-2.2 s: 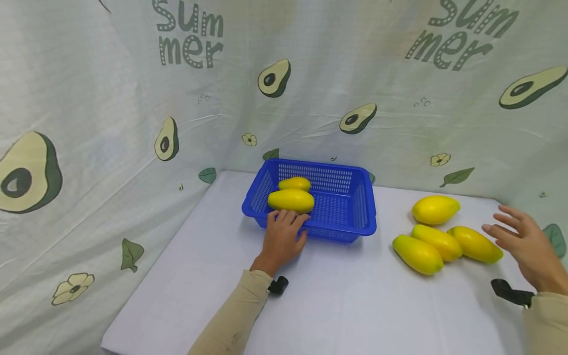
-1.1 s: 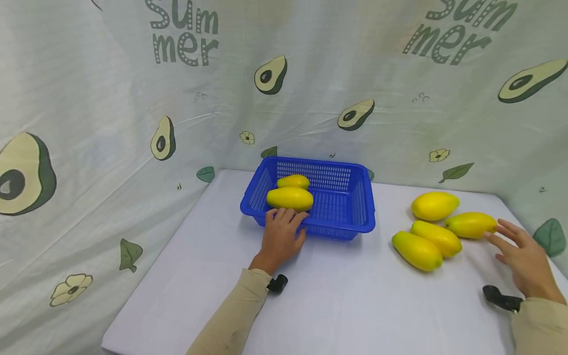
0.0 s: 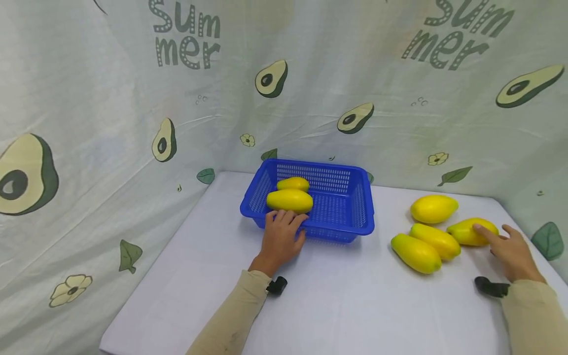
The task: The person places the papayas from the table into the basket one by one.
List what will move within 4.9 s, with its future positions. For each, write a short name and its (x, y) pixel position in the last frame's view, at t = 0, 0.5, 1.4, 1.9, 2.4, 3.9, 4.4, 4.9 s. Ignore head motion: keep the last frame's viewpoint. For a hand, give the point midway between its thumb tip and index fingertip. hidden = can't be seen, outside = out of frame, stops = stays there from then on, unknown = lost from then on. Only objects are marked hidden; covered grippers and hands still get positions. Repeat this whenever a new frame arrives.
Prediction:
yellow papaya with a blunt green tip: (473, 233) (474, 234) (484, 232) (481, 218) (468, 209) (411, 182) (391, 176) (377, 169)
right hand: (506, 231) (498, 231) (509, 228) (502, 212) (484, 202) (424, 171) (401, 165) (387, 158)

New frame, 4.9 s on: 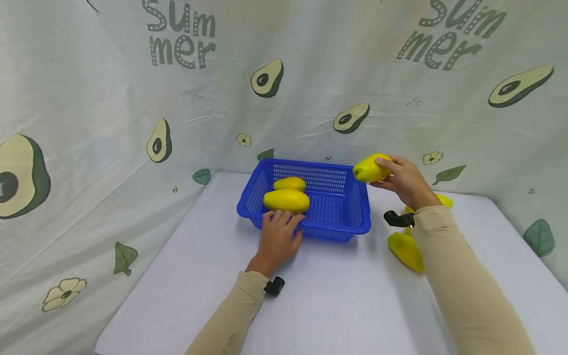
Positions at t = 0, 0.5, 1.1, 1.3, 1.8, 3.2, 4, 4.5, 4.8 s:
yellow papaya with a blunt green tip: (374, 169) (358, 168) (345, 164) (343, 163) (340, 163) (315, 198) stops
right hand: (383, 157) (368, 156) (356, 154) (354, 152) (352, 154) (360, 162) (395, 179) (413, 197) (429, 208)

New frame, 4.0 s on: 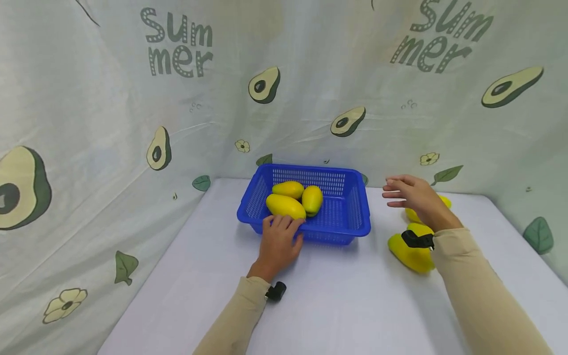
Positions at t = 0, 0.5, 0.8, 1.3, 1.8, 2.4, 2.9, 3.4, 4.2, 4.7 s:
plump yellow-green papaya: (411, 253) (411, 253) (411, 253) (411, 253) (411, 253) (420, 253) (425, 252) (425, 256) (433, 259) (433, 257)
right hand: (392, 180) (410, 197) (425, 208) (435, 218) (434, 232) (420, 245) (413, 256) (410, 256) (414, 252) (417, 251)

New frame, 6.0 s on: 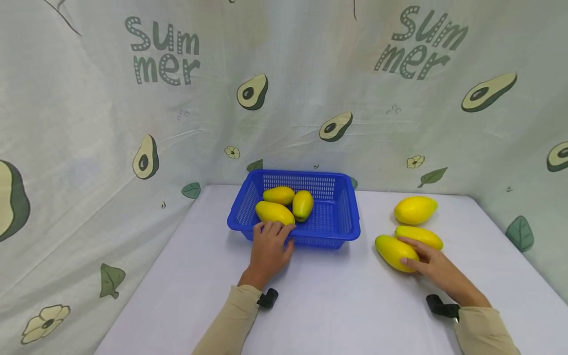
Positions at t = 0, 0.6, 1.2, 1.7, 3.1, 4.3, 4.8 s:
plump yellow-green papaya: (397, 253) (395, 247) (398, 239) (399, 225) (393, 199) (371, 185) (365, 183)
right hand: (404, 250) (406, 243) (410, 234) (410, 220) (406, 190) (380, 177) (375, 173)

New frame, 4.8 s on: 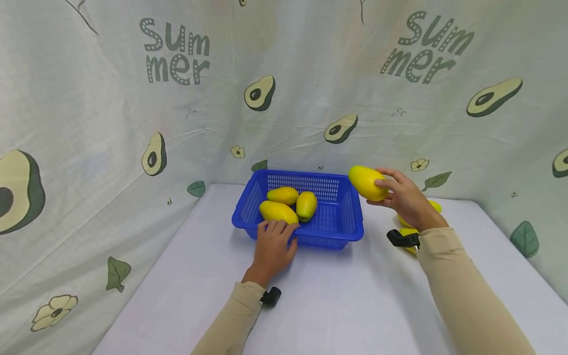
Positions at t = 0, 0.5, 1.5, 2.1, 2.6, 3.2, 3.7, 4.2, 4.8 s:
plump yellow-green papaya: (369, 183) (363, 178) (352, 174) (346, 177) (343, 177) (333, 205) stops
right hand: (379, 174) (372, 168) (359, 165) (353, 166) (349, 167) (350, 171) (371, 176) (393, 182) (404, 193)

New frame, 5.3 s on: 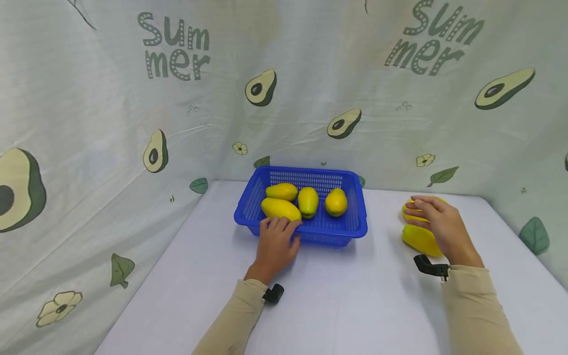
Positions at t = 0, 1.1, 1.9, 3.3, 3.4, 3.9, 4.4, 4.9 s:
right hand: (419, 201) (456, 210) (458, 226) (442, 232) (442, 233) (441, 240) (444, 239) (450, 233)

